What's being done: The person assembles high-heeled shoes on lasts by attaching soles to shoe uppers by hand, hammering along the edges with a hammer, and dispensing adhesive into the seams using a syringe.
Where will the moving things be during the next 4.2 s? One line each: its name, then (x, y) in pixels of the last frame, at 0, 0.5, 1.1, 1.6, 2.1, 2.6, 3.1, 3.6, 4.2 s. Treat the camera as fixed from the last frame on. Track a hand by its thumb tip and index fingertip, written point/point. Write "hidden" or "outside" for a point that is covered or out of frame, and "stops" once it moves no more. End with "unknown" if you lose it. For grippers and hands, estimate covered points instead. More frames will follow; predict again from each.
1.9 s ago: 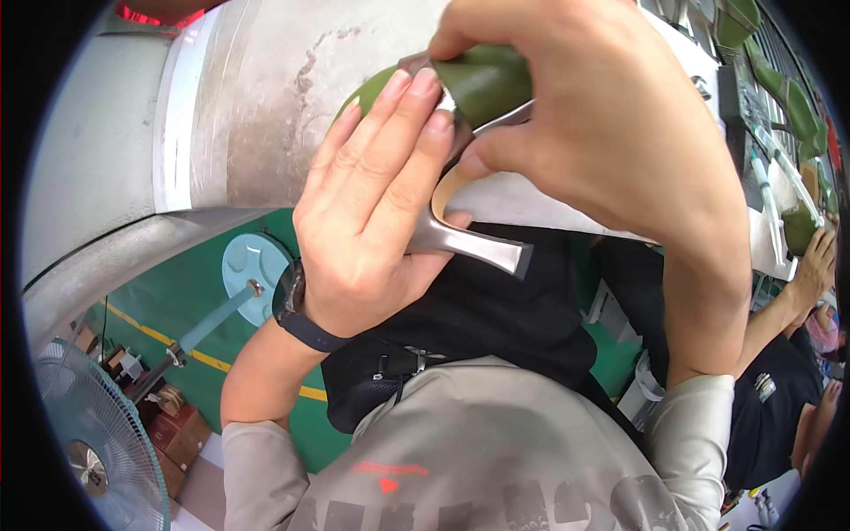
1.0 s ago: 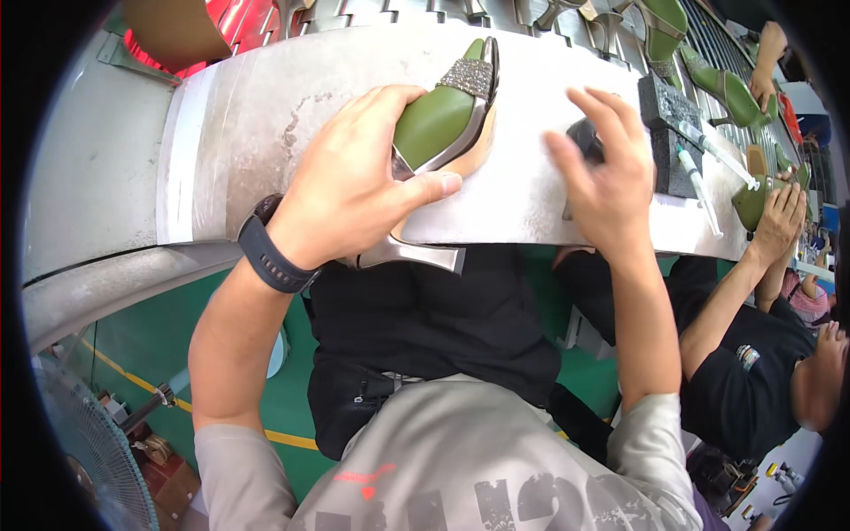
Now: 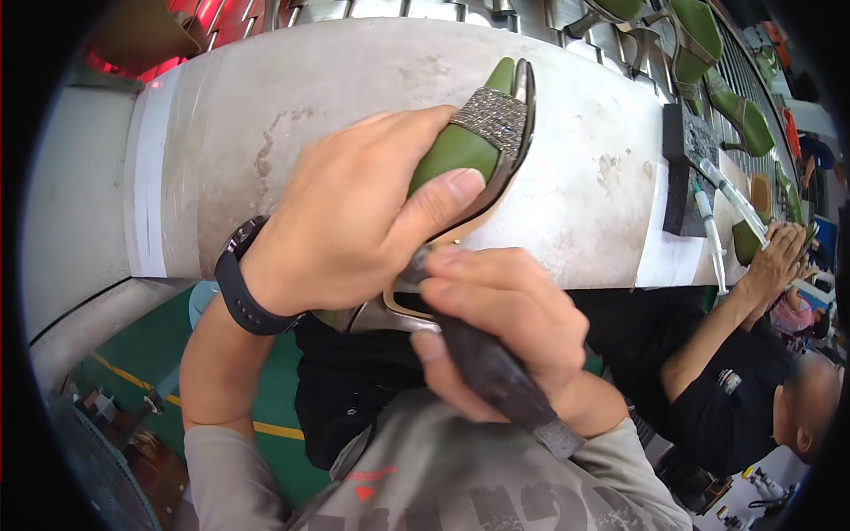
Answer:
green-lasted silver high-heeled shoe: (438, 192) (445, 215) (453, 194) (458, 208) (430, 220) (351, 201) (351, 199) (338, 193) (344, 190)
cobbler's hammer: (489, 361) (590, 283) (582, 275) (611, 262) (597, 173) stops
clear adhesive syringe: (728, 192) (728, 192) (728, 192) (728, 192) (728, 192) (769, 223) (590, 333) (536, 320) (493, 325)
left hand: (456, 179)/(452, 110) (487, 232)/(529, 84) (484, 225)/(518, 76) (493, 226)/(519, 79) (456, 248)/(507, 115) (388, 318)/(367, 302) (430, 293)/(453, 284) (436, 303)/(450, 288) (437, 305)/(448, 290)
right hand: (430, 321)/(441, 278) (557, 282)/(572, 225) (561, 281)/(572, 227) (573, 248)/(572, 209) (756, 242)/(782, 224) (769, 226)/(778, 204) (627, 377)/(675, 301) (592, 355)/(621, 281) (531, 375)/(597, 282)

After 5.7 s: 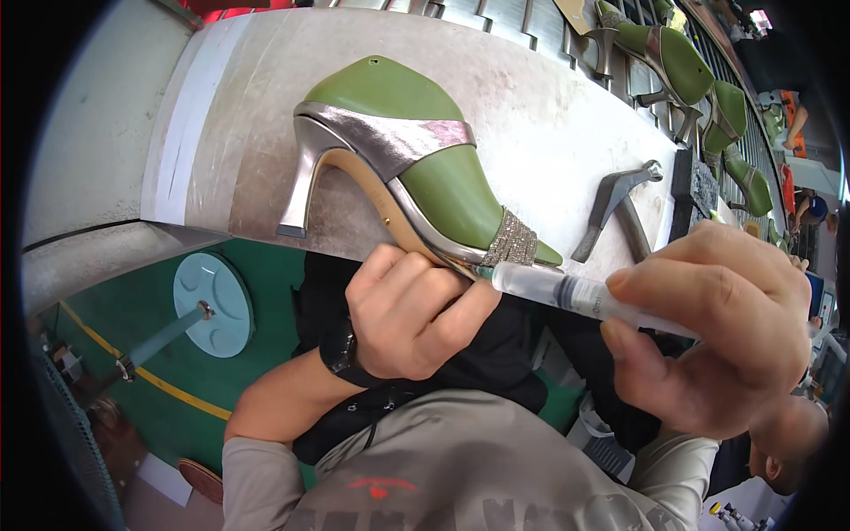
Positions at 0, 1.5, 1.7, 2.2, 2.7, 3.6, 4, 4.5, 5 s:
green-lasted silver high-heeled shoe: (409, 166) (423, 160) (455, 168) (432, 162) (392, 173) (457, 246) (484, 249) (489, 242) (480, 251)
cobbler's hammer: (615, 196) (615, 196) (615, 196) (615, 196) (615, 196) (578, 339) (593, 313) (586, 308) (632, 319)
clear adhesive syringe: (578, 295) (601, 300) (676, 290) (743, 247) (730, 240) stops
left hand: (473, 290)/(485, 279) (470, 274)/(472, 278) (441, 286)/(459, 245) (412, 238)/(487, 150) (403, 223)/(415, 111) (474, 283)/(527, 166) (468, 293)/(561, 169) (469, 286)/(578, 174) (478, 285)/(576, 170)
right hand: (625, 321)/(631, 273) (637, 323)/(652, 285) (700, 306)/(711, 280) (749, 241)/(752, 244) (701, 258)/(731, 233) (535, 335)/(558, 289) (588, 312)/(575, 271) (576, 315)/(569, 276) (572, 311)/(597, 259)

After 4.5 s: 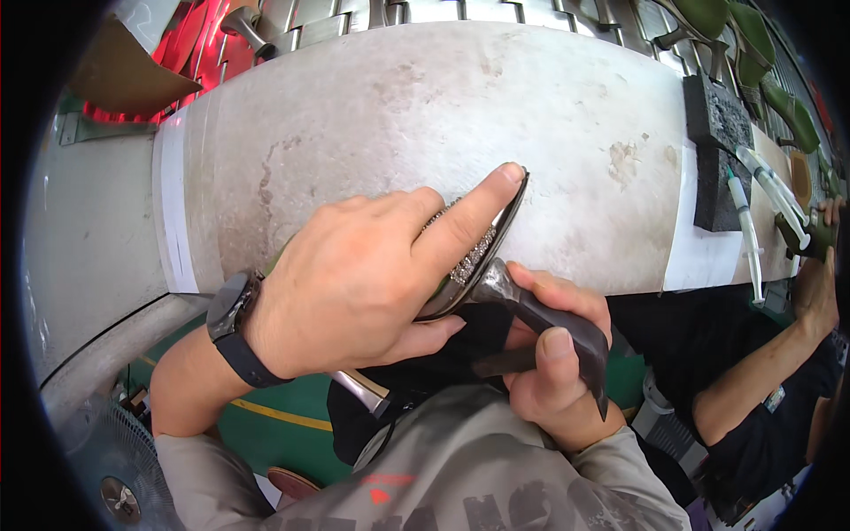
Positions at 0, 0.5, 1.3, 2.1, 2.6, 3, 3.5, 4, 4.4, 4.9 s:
cobbler's hammer: (551, 325) (577, 359) (646, 236) (598, 337) (561, 326) (543, 338) (548, 352) (541, 396) (566, 330) (516, 382)
left hand: (425, 309)/(506, 161) (434, 306)/(501, 156) (434, 320)/(494, 166) (446, 297)/(492, 150) (449, 301)/(499, 139) (452, 309)/(493, 156) (455, 305)/(492, 156) (457, 299)/(485, 153) (437, 275)/(452, 116) (444, 273)/(469, 126)
right hand: (546, 331)/(539, 281) (514, 340)/(525, 281) (586, 238)/(585, 188) (540, 306)/(545, 255) (572, 331)/(561, 272) (550, 382)/(554, 312) (525, 377)/(544, 317) (484, 360)/(520, 285) (555, 324)/(557, 255) (489, 349)/(503, 308)

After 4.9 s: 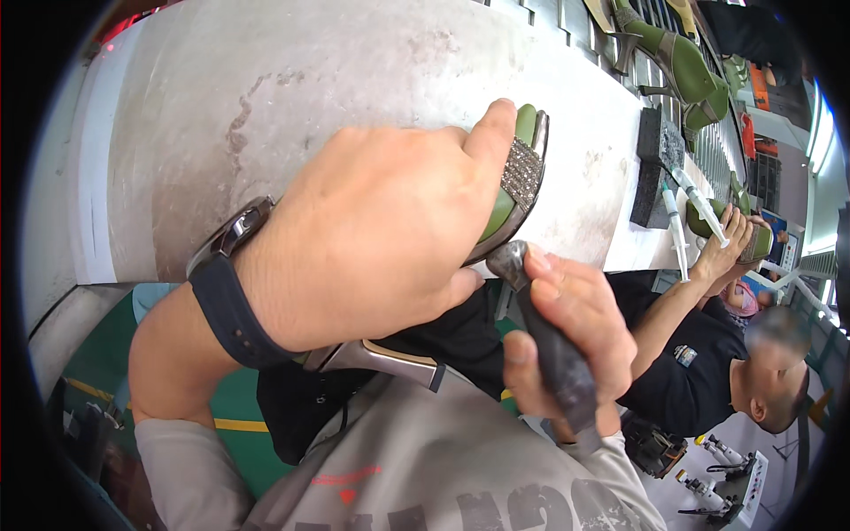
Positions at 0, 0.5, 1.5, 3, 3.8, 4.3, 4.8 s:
green-lasted silver high-heeled shoe: (432, 239) (403, 240) (439, 186) (325, 234) (329, 246) (332, 244) (344, 253)
cobbler's hammer: (551, 345) (473, 387) (593, 143) (554, 294) (557, 377) (542, 413) (498, 434)
left hand: (445, 248)/(511, 109) (491, 201)/(502, 118) (462, 230)/(484, 82) (424, 290)/(380, 275) (385, 278)/(392, 277) (407, 276)/(398, 275) (411, 266)/(421, 273)
right hand: (503, 321)/(539, 280) (426, 352)/(452, 306) (577, 110)/(568, 102) (533, 318)/(521, 274) (496, 381)/(492, 350) (475, 406)/(469, 391) (443, 417)/(448, 408)

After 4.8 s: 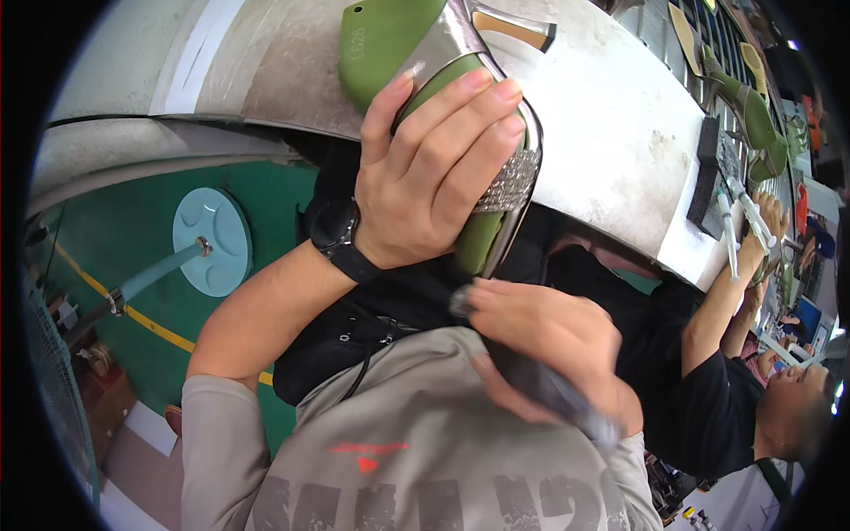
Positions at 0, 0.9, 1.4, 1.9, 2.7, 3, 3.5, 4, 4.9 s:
green-lasted silver high-heeled shoe: (449, 106) (448, 102) (436, 107) (430, 115) (432, 105) (445, 94) (413, 102) (459, 290) (460, 293)
cobbler's hammer: (538, 378) (631, 228) (645, 222) (624, 93) (604, 78) (558, 32) (620, 115) stops
green-tipped syringe with white adhesive: (728, 232) (728, 232) (728, 232) (728, 232) (728, 232) (728, 232) (728, 232) (695, 274) (547, 315)
left hand: (499, 150)/(517, 123) (504, 184)/(522, 165) (502, 197)/(507, 179) (508, 208)/(514, 187) (491, 197)/(508, 172) (471, 173)/(494, 151) (182, 16)/outside (461, 205)/(494, 226) (469, 214)/(501, 223)
right hand: (485, 337)/(499, 312) (619, 193)/(612, 160) (621, 189)/(609, 147) (559, 31)/(547, 45) outside/(559, 0) outside (679, 230)/(683, 214) (665, 323)/(678, 274) (517, 400)/(531, 357)

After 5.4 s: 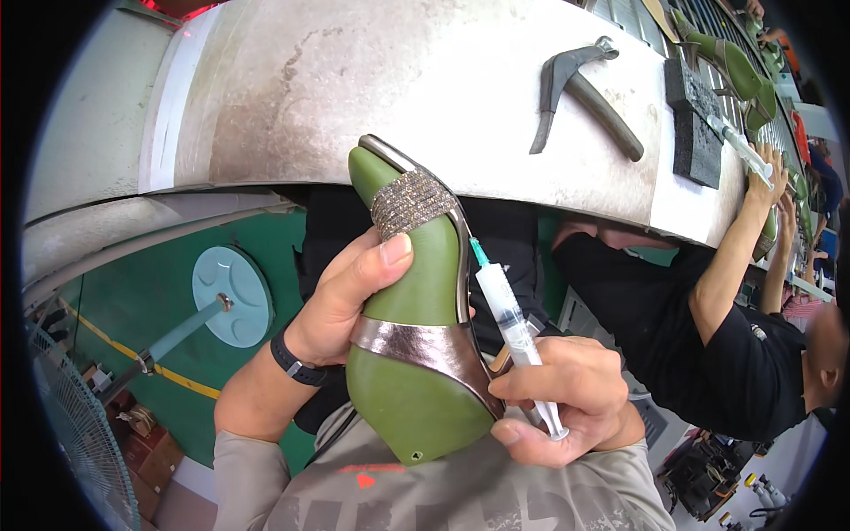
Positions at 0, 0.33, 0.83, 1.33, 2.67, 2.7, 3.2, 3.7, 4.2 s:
green-lasted silver high-heeled shoe: (414, 308) (414, 309) (415, 305) (421, 297) (319, 113) (308, 106) (164, 80) (188, 24) hidden
green-tipped syringe with white adhesive: (513, 325) (511, 331) (630, 316) (737, 194) (729, 175) stops
tan sole with heel: (660, 20) (660, 20) (660, 20) (660, 20) (660, 20) (660, 20) (660, 20) (674, 39) outside
left hand: (398, 231)/(451, 232) (397, 232)/(450, 232) (393, 228)/(456, 235) (364, 193)/(450, 195) (274, 190)/(306, 122) (272, 168)/(302, 113) (148, 99)/(142, 82) (382, 132)/(389, 80) (405, 123)/(401, 90)
right hand: (493, 415)/(497, 378) (492, 420)/(497, 382) (607, 443)/(617, 358) (765, 199)/(735, 174) (347, 254)/(363, 152) (343, 248)/(346, 149) (501, 215)/(526, 155) (694, 71)/(698, 60) outside

